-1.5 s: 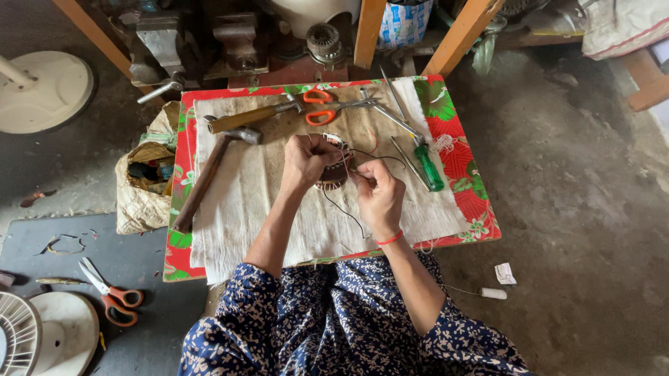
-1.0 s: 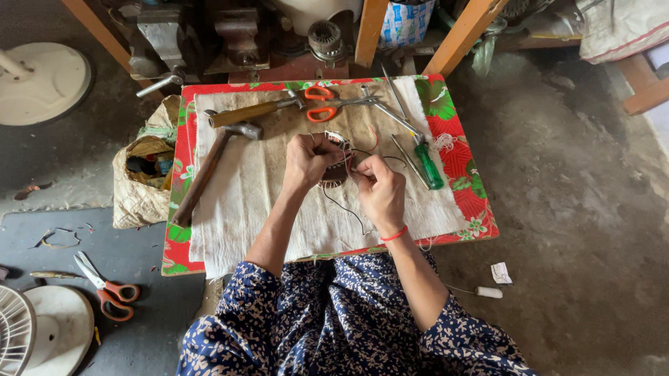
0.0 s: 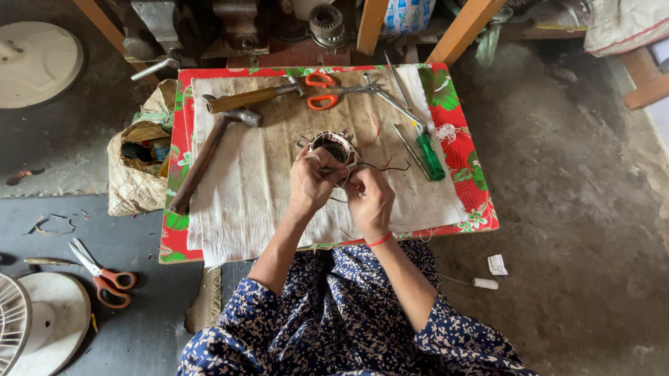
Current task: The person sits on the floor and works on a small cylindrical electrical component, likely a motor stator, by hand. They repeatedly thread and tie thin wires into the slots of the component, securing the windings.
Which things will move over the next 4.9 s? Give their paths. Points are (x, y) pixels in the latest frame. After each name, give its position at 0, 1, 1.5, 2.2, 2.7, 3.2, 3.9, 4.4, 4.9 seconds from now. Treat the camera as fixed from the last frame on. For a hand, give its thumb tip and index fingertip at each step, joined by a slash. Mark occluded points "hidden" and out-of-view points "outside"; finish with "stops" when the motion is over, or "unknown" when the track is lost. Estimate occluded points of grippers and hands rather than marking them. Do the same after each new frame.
right hand: (349, 181)/(356, 179) (351, 181)/(359, 175) (346, 160)/(338, 161) (364, 138)/(363, 133) (370, 156)/(372, 154) (378, 163)/(378, 164) (374, 170)/(377, 172) (373, 169)/(379, 169) (349, 163)/(349, 159)

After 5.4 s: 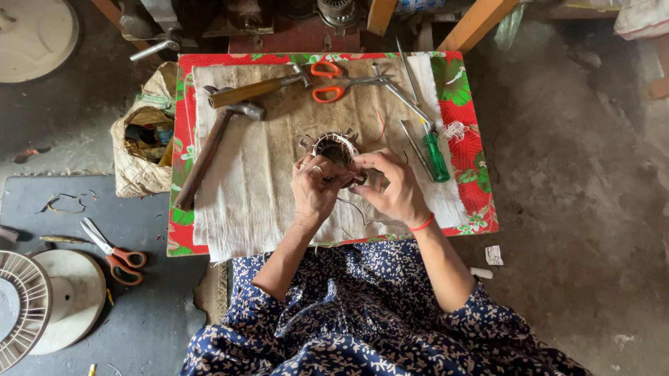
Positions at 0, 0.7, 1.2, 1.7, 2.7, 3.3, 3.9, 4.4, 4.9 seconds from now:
right hand: (358, 188)/(358, 161) (360, 179)/(361, 175) (364, 189)/(364, 190) (350, 193)/(352, 188) (345, 187)/(343, 187) (360, 196)/(357, 194) (355, 184)/(351, 185) (362, 183)/(363, 185) (360, 189)/(363, 187)

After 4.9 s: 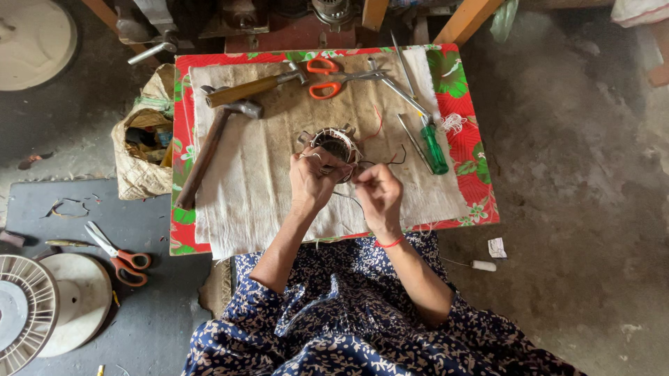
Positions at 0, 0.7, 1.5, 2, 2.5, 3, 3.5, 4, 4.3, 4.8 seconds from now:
right hand: (359, 185)/(362, 182) (351, 180)/(355, 173) (354, 178)/(357, 173) (360, 170)/(363, 173) (361, 191)/(365, 184) (360, 181)/(352, 172) (365, 162)/(365, 162) (362, 173)/(362, 173) (357, 170)/(360, 164) (356, 181)/(362, 168)

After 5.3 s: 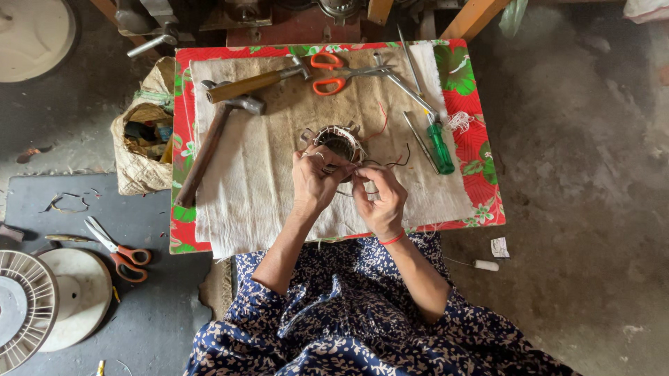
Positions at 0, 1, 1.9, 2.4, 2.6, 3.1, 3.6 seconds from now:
right hand: (359, 179)/(361, 169) (371, 167)/(368, 166) (373, 169)/(361, 172) (361, 172)/(353, 170) stops

